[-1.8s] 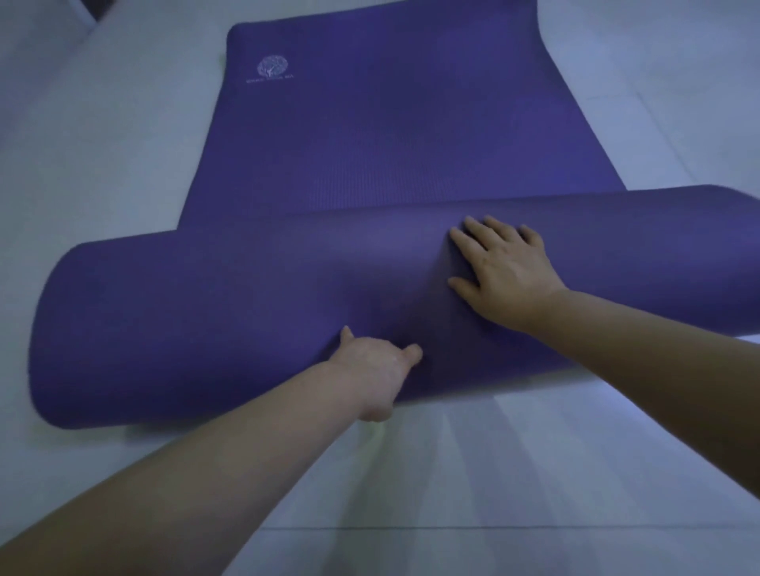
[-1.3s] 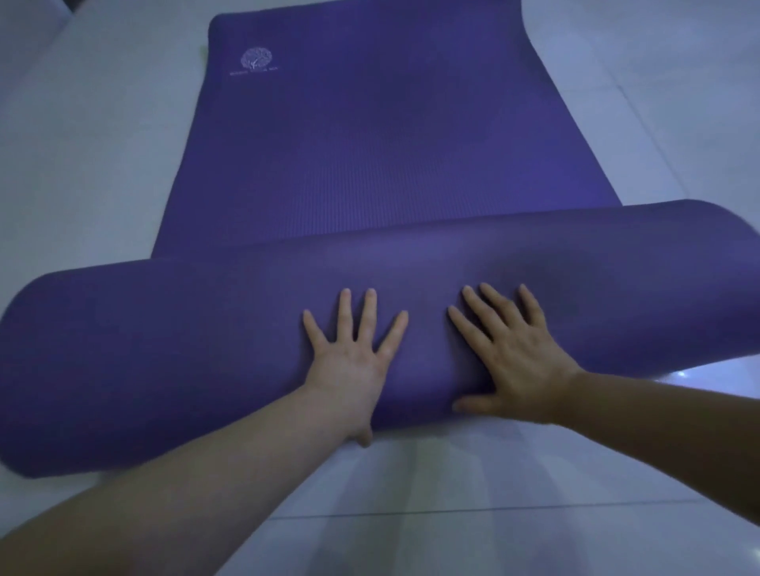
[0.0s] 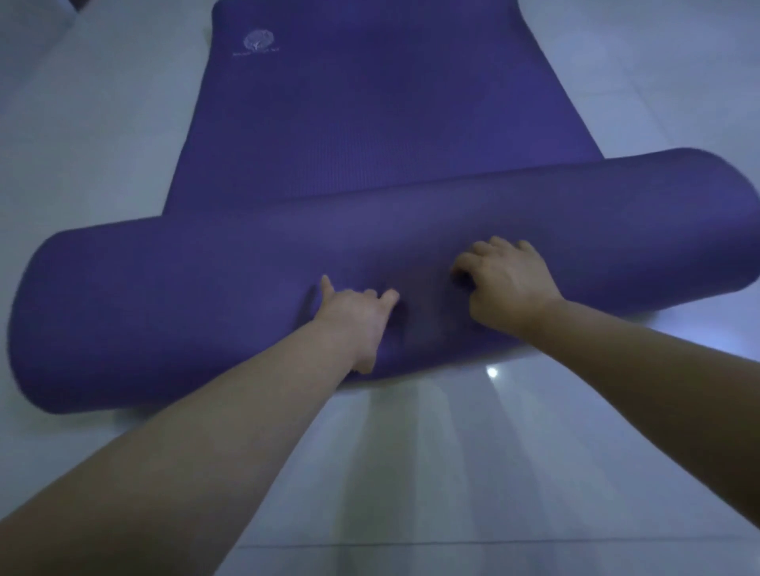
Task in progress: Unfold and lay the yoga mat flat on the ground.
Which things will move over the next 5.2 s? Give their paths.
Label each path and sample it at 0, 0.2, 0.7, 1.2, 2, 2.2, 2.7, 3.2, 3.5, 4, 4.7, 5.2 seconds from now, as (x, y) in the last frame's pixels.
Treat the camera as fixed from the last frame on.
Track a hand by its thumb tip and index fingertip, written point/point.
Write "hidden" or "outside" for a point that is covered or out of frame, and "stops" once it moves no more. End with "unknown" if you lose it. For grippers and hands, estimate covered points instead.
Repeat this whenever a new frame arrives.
purple yoga mat: (380, 196) (381, 224) (389, 245) (382, 239) (382, 189) (380, 204) (382, 233) (384, 258) (383, 264) (386, 284) (390, 319) (390, 314)
left hand: (363, 360)/(389, 291) (368, 401)/(397, 350) (378, 451)/(410, 356) (390, 411)/(433, 368) (350, 349)/(373, 314) (355, 377)/(376, 359) (380, 408)/(367, 296) (382, 446)/(371, 328) (390, 446)/(376, 317) (391, 521)/(377, 401) outside/(422, 471) outside/(416, 466)
right hand: (473, 285)/(453, 262) (464, 272)/(454, 225) (491, 418)/(484, 330) (512, 407)/(457, 355) (449, 261)/(430, 237) (426, 269)/(434, 219) (441, 353)/(442, 296) (460, 436)/(458, 315) (472, 444)/(455, 315) (487, 524)/(456, 379) outside/(467, 482) outside/(454, 501)

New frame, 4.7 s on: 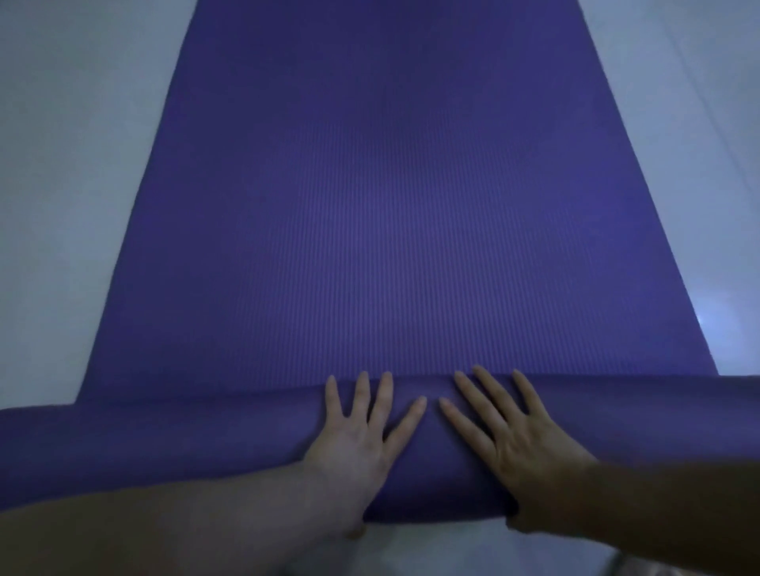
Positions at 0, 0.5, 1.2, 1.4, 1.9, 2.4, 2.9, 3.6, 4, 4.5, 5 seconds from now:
purple yoga mat: (392, 249) (392, 245) (399, 267) (408, 268) (402, 282) (392, 227) (387, 233) (396, 309) (399, 331) (394, 244) (400, 251)
left hand: (374, 505)/(421, 386) (370, 489)/(415, 382) (360, 504)/(410, 358) (362, 489)/(409, 360) (363, 502)/(409, 408) (367, 400)/(408, 332) (394, 440)/(360, 302) outside/(364, 510) outside/(405, 546) (373, 467)/(416, 407) (377, 495)/(306, 394)
right hand: (534, 556)/(462, 402) (519, 507)/(449, 416) (479, 464)/(426, 355) (479, 466)/(422, 354) (492, 496)/(443, 407) (474, 388)/(434, 334) (464, 344)/(484, 290) (502, 570)/(518, 496) outside/(449, 573) (512, 458)/(456, 418) (475, 456)/(507, 379)

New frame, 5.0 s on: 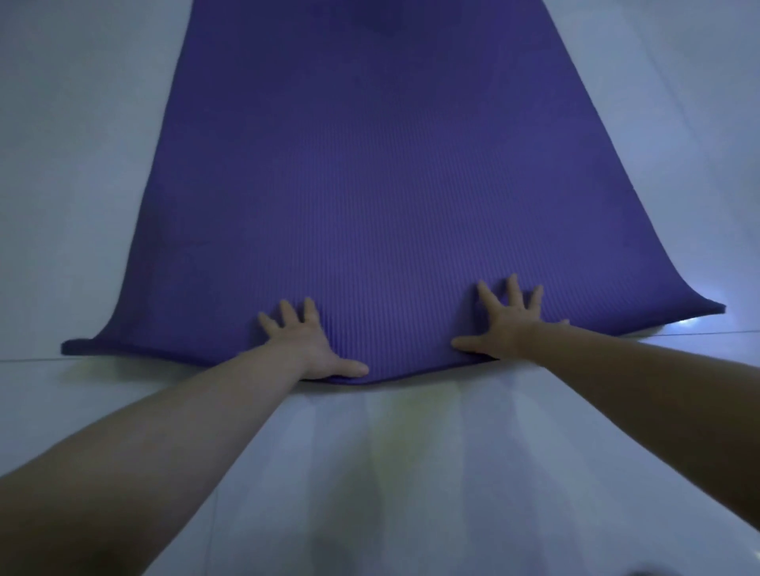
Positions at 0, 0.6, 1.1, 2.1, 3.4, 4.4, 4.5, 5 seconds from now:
purple yoga mat: (382, 148) (376, 122) (370, 81) (367, 55) (375, 150) (380, 199) outside outside
left hand: (366, 370)/(305, 297) (338, 378)/(268, 305) (341, 306)/(290, 270) (393, 239)/(371, 239) (363, 429)/(358, 415) (352, 382)/(323, 315) (346, 344)/(325, 313) (269, 153)/(274, 188)
right hand: (450, 336)/(479, 280) (455, 359)/(503, 279) (464, 290)/(488, 268) (452, 222)/(462, 216) (463, 375)/(481, 358) (407, 340)/(428, 290) (423, 317)/(432, 294) (547, 174)/(489, 192)

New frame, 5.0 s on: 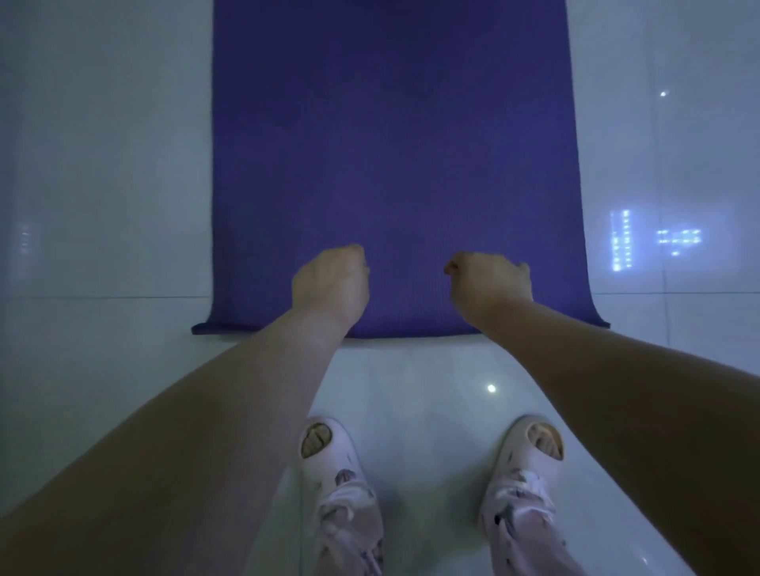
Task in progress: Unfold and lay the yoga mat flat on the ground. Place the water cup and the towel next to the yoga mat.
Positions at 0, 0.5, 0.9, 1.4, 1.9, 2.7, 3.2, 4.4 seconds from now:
left hand: (357, 261)/(356, 265) outside unknown
right hand: (464, 274)/(446, 268) outside unknown

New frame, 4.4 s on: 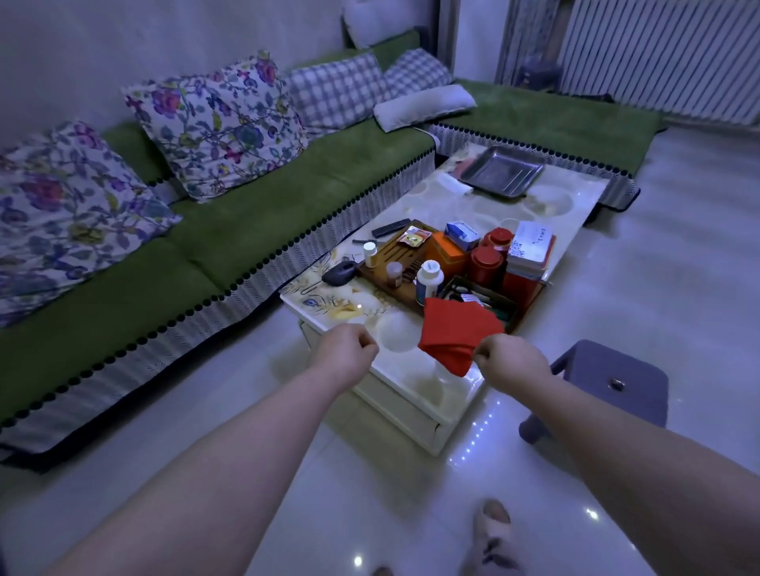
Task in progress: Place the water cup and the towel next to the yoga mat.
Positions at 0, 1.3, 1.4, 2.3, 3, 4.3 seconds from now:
red towel: (457, 331) (448, 327) (452, 318) (518, 325) (503, 301) (523, 340)
left hand: (371, 344)/(374, 348) (410, 317)/(414, 321) (412, 313)/(417, 316) (523, 302)/(505, 297) (470, 290)/(474, 291) (484, 339)/(446, 314)
right hand: (486, 354)/(478, 364) (465, 331)/(446, 315) (467, 302)/(460, 301) (534, 307)/(521, 297) (530, 274)/(525, 271) (516, 317)/(524, 313)

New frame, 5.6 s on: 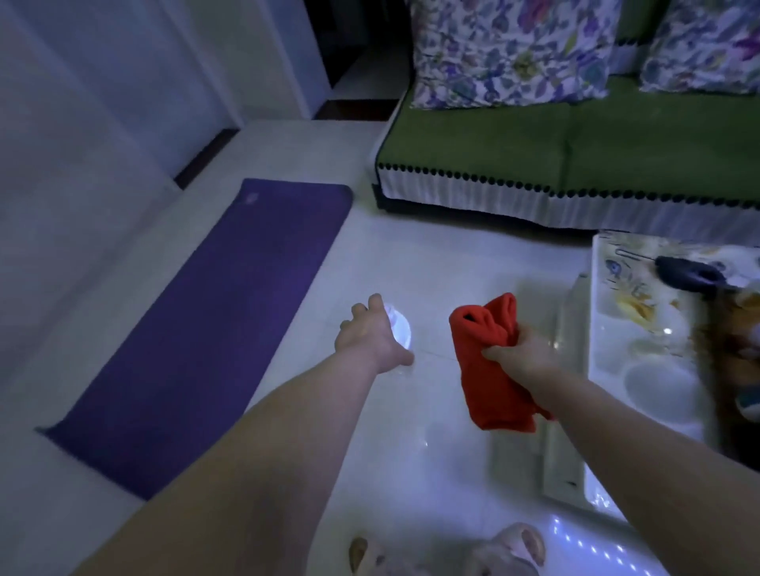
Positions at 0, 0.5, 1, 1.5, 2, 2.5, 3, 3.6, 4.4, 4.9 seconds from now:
red towel: (490, 365) (258, 390) (143, 385) (89, 369) (59, 407) (124, 433) (146, 457) (154, 471) (151, 456) (176, 456)
translucent water cup with white lid: (395, 331) (161, 415) (39, 466) outside outside (92, 476) (110, 505) (123, 518) (120, 525) (120, 525)
left hand: (410, 356)/(378, 301) (176, 430)/(145, 394) (56, 473)/(15, 459) (13, 455)/outside outside (100, 478)/(77, 475) (122, 503)/(93, 509) (133, 518)/(105, 521) (128, 457)/(147, 456) (165, 459)/(167, 462)
right hand: (488, 351)/(497, 335) (242, 378)/(261, 357) (126, 381)/(141, 364) (69, 368)/(87, 354) (45, 404)/(64, 390) (115, 434)/(125, 423) (138, 458)/(145, 448) (146, 472)/(153, 463) (143, 458)/(149, 450) (167, 451)/(175, 446)

